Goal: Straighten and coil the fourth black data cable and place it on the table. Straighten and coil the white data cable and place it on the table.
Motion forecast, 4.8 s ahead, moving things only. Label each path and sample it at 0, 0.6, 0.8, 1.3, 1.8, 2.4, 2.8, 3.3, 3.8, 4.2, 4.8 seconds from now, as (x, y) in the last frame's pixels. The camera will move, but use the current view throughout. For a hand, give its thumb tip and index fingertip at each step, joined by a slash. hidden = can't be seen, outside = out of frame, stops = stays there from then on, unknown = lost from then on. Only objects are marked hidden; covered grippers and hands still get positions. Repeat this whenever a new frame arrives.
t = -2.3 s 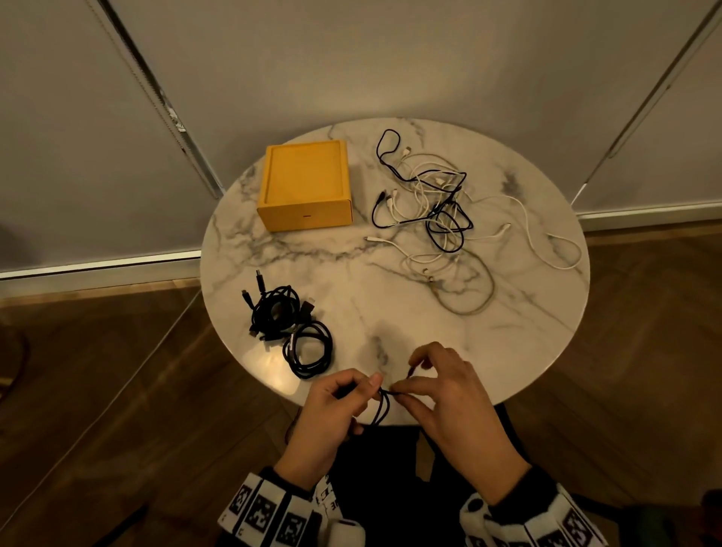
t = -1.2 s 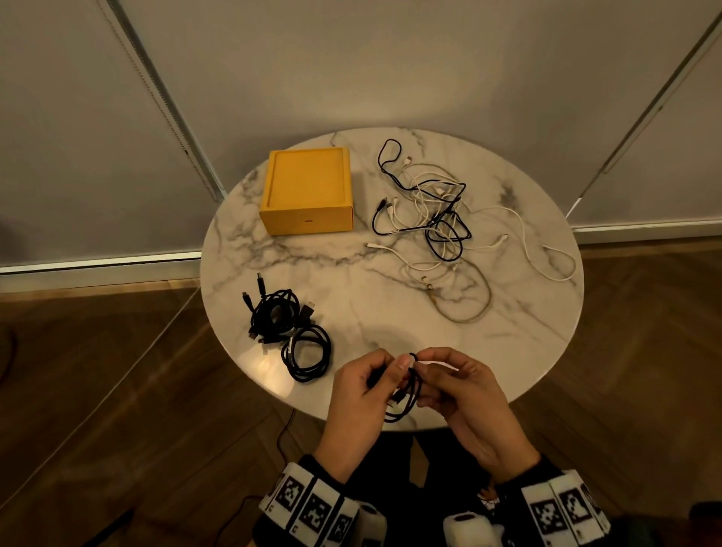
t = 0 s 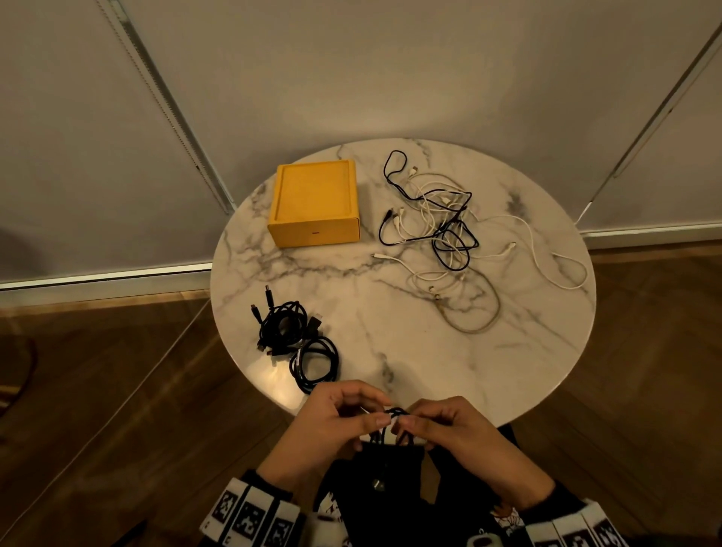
black data cable: (389, 429) (376, 420) (330, 382) (317, 365) hidden hidden hidden hidden hidden (315, 364) (315, 364)
white data cable: hidden hidden hidden hidden hidden (447, 290) (460, 258) (433, 363) (400, 357) (459, 333) (468, 362)
left hand: (387, 418)/(390, 407) (367, 409)/(372, 395) (322, 371)/(325, 358) (311, 353)/(307, 340) (369, 348)/(379, 336) (451, 279)/(448, 292) (454, 228)/(454, 257) (431, 350)/(430, 352) (406, 298)/(422, 300) (447, 367)/(456, 369) (446, 379)/(446, 370)
right hand: (404, 419)/(393, 434) (400, 419)/(389, 418) (404, 414)/(393, 420) (423, 409)/(418, 417) (471, 361)/(478, 330) (465, 360)/(483, 328) (472, 287)/(476, 283) (439, 315)/(435, 312) (412, 405)/(408, 406) (496, 284)/(458, 299) (488, 375)/(461, 363)

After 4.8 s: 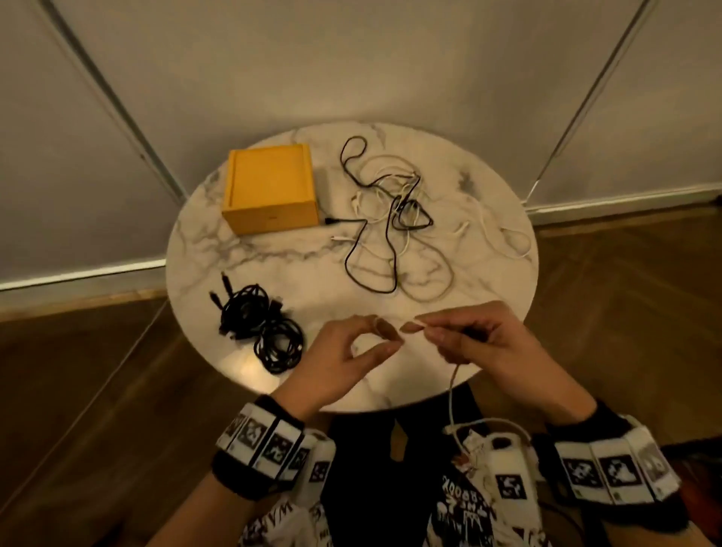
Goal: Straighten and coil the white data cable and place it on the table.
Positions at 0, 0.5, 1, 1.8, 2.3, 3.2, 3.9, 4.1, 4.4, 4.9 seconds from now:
white data cable: (415, 325) (436, 302) (393, 351) (332, 410) (399, 384) (362, 336) (376, 265) (339, 256) (325, 271) (382, 316)
left hand: (398, 343)/(399, 336) (350, 366)/(356, 400) (365, 357)/(360, 381) (336, 345)/(347, 360) (382, 384)/(389, 444) (362, 307)/(376, 324) (362, 229)/(415, 220) (312, 233)/(344, 213) (313, 236)/(339, 220) (392, 292)/(390, 351)
right hand: (429, 332)/(406, 324) (489, 301)/(478, 299) (388, 351)/(400, 366) (342, 430)/(358, 441) (396, 370)/(384, 360) (383, 319)/(393, 346) (392, 269)/(399, 305) (372, 317)/(379, 350) (390, 333)/(394, 354) (454, 259)/(446, 263)

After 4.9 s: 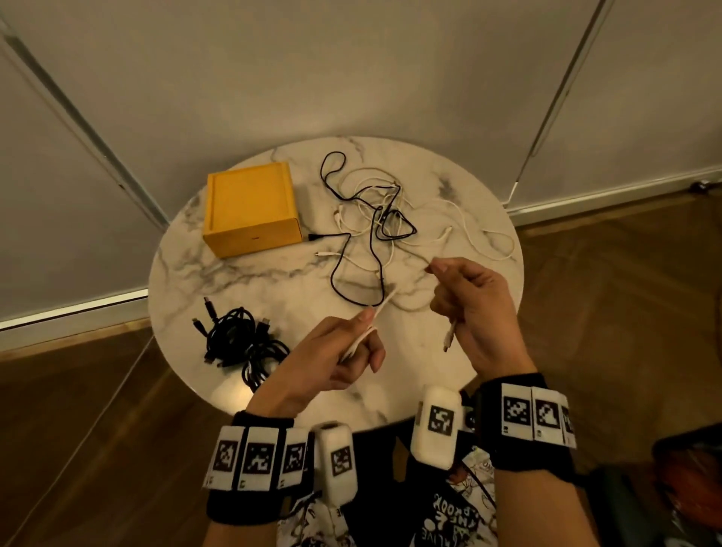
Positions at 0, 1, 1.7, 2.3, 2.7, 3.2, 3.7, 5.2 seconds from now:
white data cable: (367, 329) (350, 336) (361, 328) (362, 337) (370, 333) (342, 319) (353, 307) (356, 307)
left hand: (373, 304)/(377, 365) (355, 301)/(369, 356) (354, 317)/(360, 308) (358, 327)/(367, 312) (367, 326)/(376, 307) (339, 308)/(343, 293) (352, 303)/(340, 286) (338, 282)/(358, 303)
right hand: (435, 265)/(427, 270) (357, 320)/(361, 314) (363, 313)/(361, 305) (373, 320)/(380, 323) (374, 331)/(387, 322) (352, 345)/(358, 320) (363, 290)/(355, 284) (374, 293)/(371, 279)

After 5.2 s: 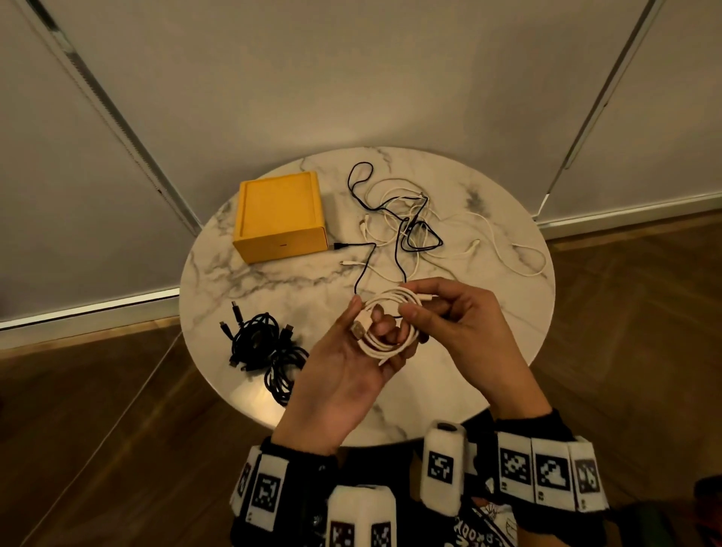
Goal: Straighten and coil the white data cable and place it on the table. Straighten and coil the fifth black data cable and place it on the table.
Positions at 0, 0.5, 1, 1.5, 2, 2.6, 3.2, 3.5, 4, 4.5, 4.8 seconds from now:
white data cable: (387, 324) (427, 354) (419, 362) (405, 371) stops
black data cable: (388, 232) (388, 232) (388, 232) (388, 232) (377, 250) (373, 249) (353, 157) (331, 260) (339, 302) (358, 330) (360, 305)
left hand: (367, 296)/(387, 318) (401, 353)/(403, 333) (394, 378)/(394, 352) (374, 379)/(390, 362) (388, 390)/(387, 364) (361, 241)/(368, 253) outside (351, 180)/(357, 212) (328, 225)/(349, 246) (375, 320)/(430, 331) (319, 292)/(359, 303)
right hand: (402, 308)/(400, 293) (424, 340)/(422, 339) (433, 361)/(432, 347) (451, 377)/(447, 377) (391, 326)/(384, 322) (399, 267)/(403, 276) (388, 209)/(380, 222) (362, 266)/(354, 271) (374, 336)/(360, 327) (403, 315)/(388, 339) (403, 334)/(389, 333)

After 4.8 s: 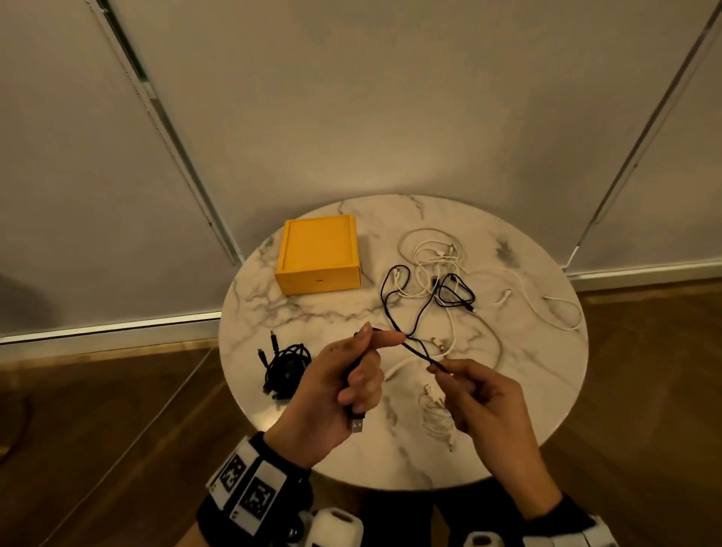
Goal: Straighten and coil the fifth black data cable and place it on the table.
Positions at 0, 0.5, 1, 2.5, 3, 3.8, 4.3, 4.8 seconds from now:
black data cable: (408, 344) (380, 359) (415, 362) (392, 316) (423, 240) (396, 218) (408, 295) (415, 402)
left hand: (367, 329)/(404, 342) (372, 332)/(408, 328) (425, 359)/(436, 349) (409, 286)/(411, 260) (430, 238)/(451, 274) (370, 104)/(393, 92) (422, 283)/(434, 310) (415, 393)/(411, 443)
right hand: (440, 375)/(427, 374) (395, 420)/(380, 415) (439, 396)/(431, 399) (396, 370)/(402, 364) (428, 215)/(417, 218) (406, 255)/(387, 250) (420, 333)/(402, 340) (416, 373)/(406, 374)

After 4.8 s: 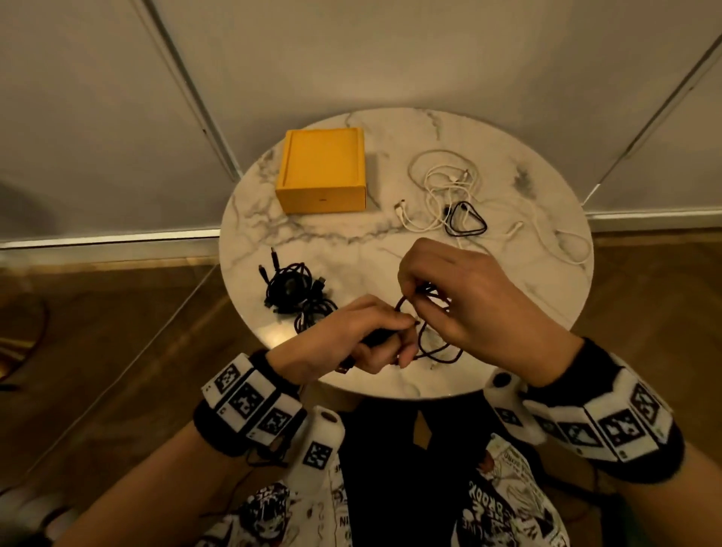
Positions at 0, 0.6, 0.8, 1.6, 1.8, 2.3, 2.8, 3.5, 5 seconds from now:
black data cable: (414, 321) (388, 310) (383, 297) (403, 301) (404, 319) (395, 323) (347, 306) (389, 327) (421, 374)
left hand: (415, 312)/(407, 358) (355, 274)/(368, 305) (329, 254)/(342, 282) (372, 290)/(387, 294) (400, 310)/(413, 305) (420, 315)/(420, 309) (328, 256)/(325, 268) (405, 305)/(397, 330) (412, 341)/(393, 380)
right hand: (418, 293)/(408, 293) (416, 342)/(391, 314) (441, 341)/(406, 310) (453, 337)/(428, 301) (444, 336)/(423, 302) (431, 333)/(415, 323) (439, 337)/(421, 346) (414, 333)/(400, 338) (424, 329)/(394, 377)

